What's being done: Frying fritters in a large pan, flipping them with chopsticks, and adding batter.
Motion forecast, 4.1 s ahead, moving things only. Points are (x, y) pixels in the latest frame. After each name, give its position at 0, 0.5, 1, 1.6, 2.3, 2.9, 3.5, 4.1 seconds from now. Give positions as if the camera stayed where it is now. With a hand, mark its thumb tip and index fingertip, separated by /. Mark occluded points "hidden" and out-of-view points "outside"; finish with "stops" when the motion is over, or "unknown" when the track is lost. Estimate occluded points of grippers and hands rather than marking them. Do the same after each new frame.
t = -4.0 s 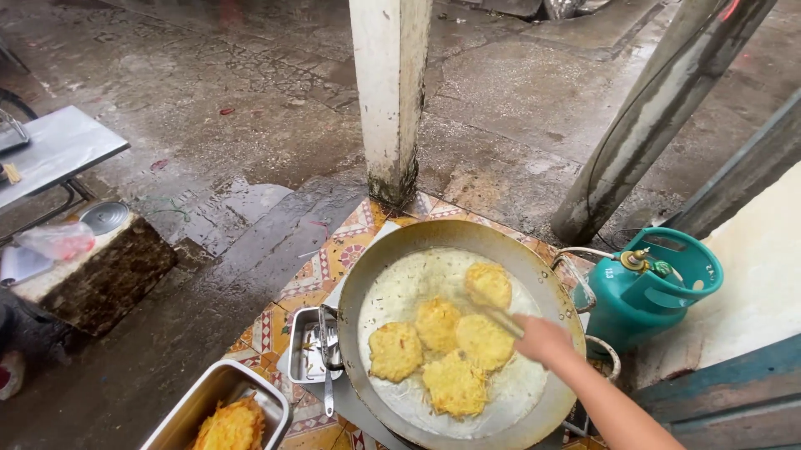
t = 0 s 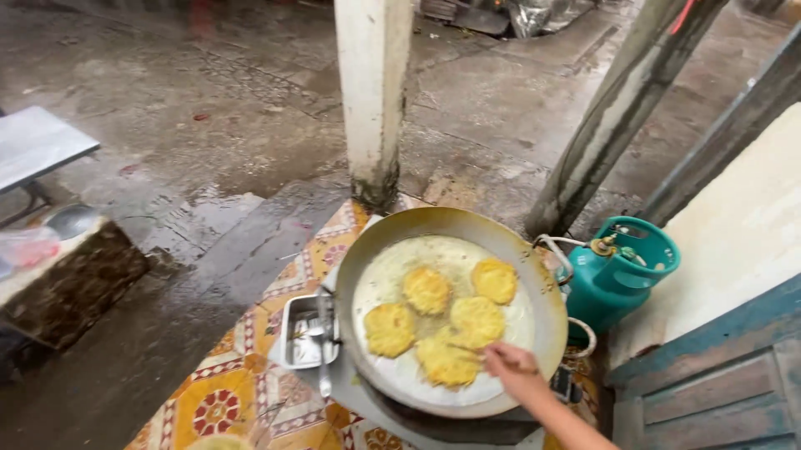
wooden chopsticks: (473, 354) (522, 318) (480, 279) (421, 268) (428, 268) (420, 267) (421, 269) (420, 274)
patterned paper bowl: hidden hidden (352, 322) (383, 254) (374, 252) (376, 245) (380, 240) (381, 241)
pale clump of battered strips: hidden hidden (353, 324) (383, 256) (392, 268) (394, 261) stops
round golden fritter: (427, 290) (427, 290) (451, 296) (457, 271) stops
round pale yellow fritter: (477, 321) (493, 325) (488, 333) stops
right hand: (487, 354)/(480, 355) (517, 316)/(517, 323) (474, 277)/(470, 281) (414, 266)/(407, 266) (422, 263)/(421, 266) (416, 260)/(417, 268) (416, 262)/(414, 267) (417, 268)/(416, 275)

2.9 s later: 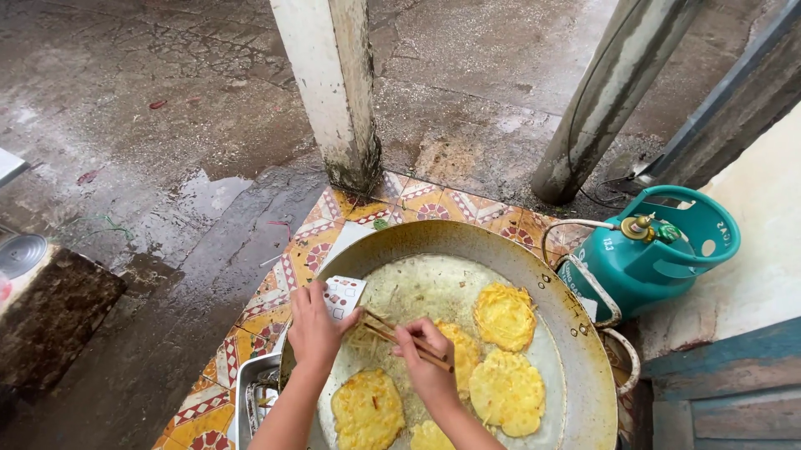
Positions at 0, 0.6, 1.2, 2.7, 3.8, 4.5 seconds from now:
wooden chopsticks: (403, 339) (406, 335) (403, 348) (397, 353) (398, 348) (417, 349)
left hand: (365, 311)/(325, 290) (363, 308)/(329, 283) (365, 309)/(331, 287) (357, 309)/(322, 285) (354, 314)/(323, 286) (346, 310)/(307, 293)
right hand: (395, 330)/(398, 339) (397, 326)/(396, 332) (398, 340)/(399, 349) (384, 348)/(387, 355) (390, 337)/(393, 344) (405, 341)/(409, 354)

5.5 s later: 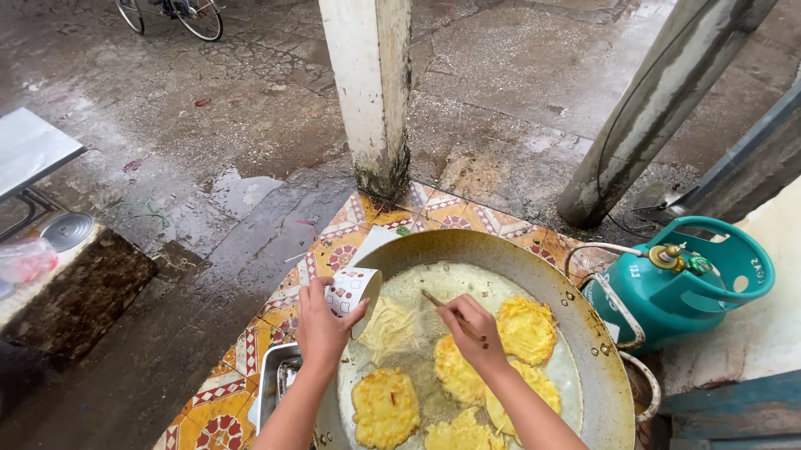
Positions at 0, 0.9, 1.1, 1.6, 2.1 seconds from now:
wooden chopsticks: (454, 318) (430, 323) (441, 340) (414, 365) (496, 326)
patterned paper bowl: (354, 297) (345, 301) (349, 302) (352, 304) (373, 300)
right hand: (440, 311)/(444, 319) (422, 320)/(422, 324) (429, 332)/(431, 343) (400, 363)/(402, 368) (508, 318)/(489, 318)

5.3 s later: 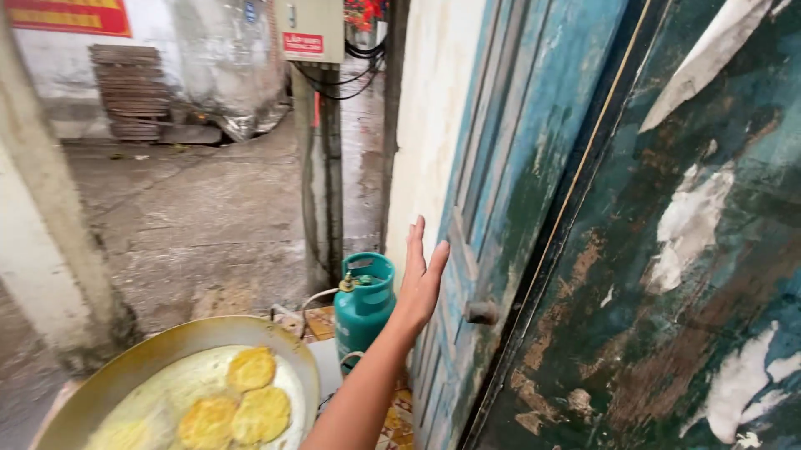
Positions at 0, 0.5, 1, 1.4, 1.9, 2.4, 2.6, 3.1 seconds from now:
black padlock: hidden hidden outside outside (405, 403) (406, 403) (408, 425) outside
weathered blue door panel: (507, 200) (507, 200) (507, 200) (507, 200) (507, 200) (464, 235) (467, 242) (420, 229)
blue-green door panel with torn paper: (670, 256) (670, 256) (670, 256) (684, 395) (710, 426) outside outside outside
left hand: (448, 250)/(419, 220) (443, 332)/(438, 322) outside outside (407, 368)/(420, 378) (415, 364)/(426, 374) (417, 380)/(428, 397) (400, 405)/(422, 420)

